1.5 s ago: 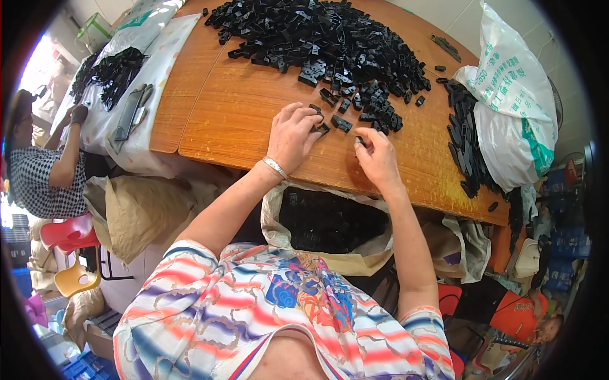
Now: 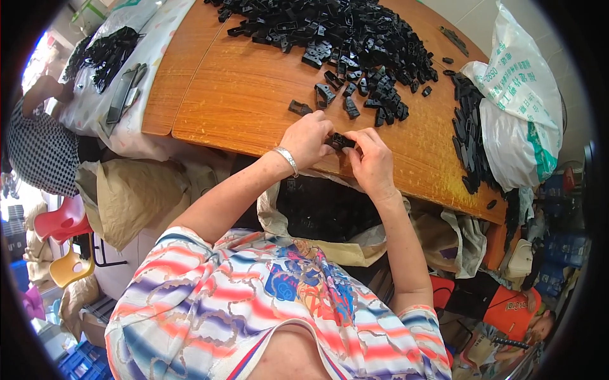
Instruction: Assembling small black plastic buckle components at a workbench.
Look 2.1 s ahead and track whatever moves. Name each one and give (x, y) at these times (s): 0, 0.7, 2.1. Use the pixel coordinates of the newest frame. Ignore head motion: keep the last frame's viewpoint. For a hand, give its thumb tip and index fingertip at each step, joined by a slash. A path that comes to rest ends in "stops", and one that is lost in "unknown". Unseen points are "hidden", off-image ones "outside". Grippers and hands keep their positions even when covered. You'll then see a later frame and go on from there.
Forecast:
black plastic buckle body: (338, 142) (336, 158) hidden
black plastic buckle body: (300, 108) (300, 108) (335, 133)
right hand: (348, 149)/(348, 136) (342, 170)/(341, 154) (341, 140)/(345, 127)

